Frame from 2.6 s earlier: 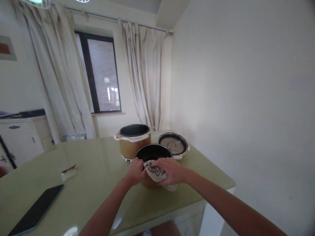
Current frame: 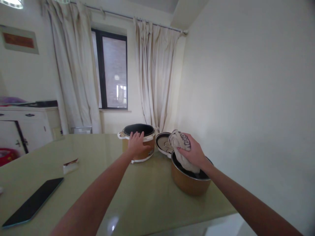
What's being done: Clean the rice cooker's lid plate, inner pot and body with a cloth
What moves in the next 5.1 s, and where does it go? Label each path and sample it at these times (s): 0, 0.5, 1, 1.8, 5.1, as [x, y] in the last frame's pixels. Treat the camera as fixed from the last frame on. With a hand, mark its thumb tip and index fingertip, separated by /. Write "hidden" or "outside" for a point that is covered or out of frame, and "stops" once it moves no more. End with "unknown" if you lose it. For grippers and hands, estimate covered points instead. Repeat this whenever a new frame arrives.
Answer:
beige patterned cloth: [182, 149] [174, 144] [153, 152] [145, 156] [135, 156]
gold and white rice cooker body: [139, 143] [137, 153] [136, 165] [137, 165] [139, 168]
left hand: [150, 145]/[146, 134] [135, 155]/[135, 149] [137, 176]/[135, 158] [130, 137]/[131, 137] [135, 160]/[138, 155]
right hand: [178, 147]/[180, 134] [171, 142]/[176, 130] [141, 147]/[145, 147] [138, 161]/[137, 150] [140, 168]/[150, 164]

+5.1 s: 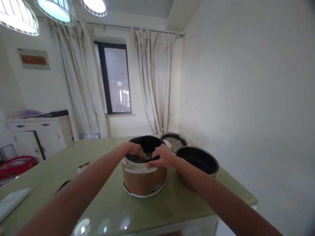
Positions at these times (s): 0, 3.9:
left hand: [141, 160]/[144, 156] [141, 163]/[147, 165]
right hand: [146, 166]/[155, 163] [150, 166]/[154, 172]

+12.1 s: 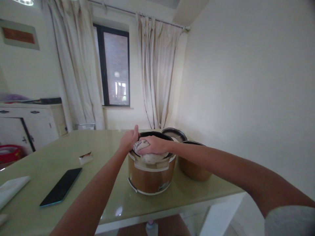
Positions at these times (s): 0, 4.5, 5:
right hand: [139, 154]/[139, 147] [153, 148]/[152, 148] unknown

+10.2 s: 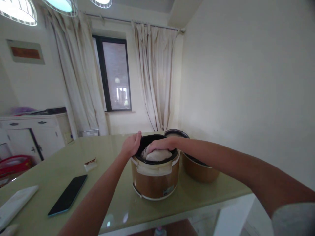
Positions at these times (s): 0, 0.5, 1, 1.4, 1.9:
beige patterned cloth: hidden [158, 154] [161, 148] [163, 145] [148, 155]

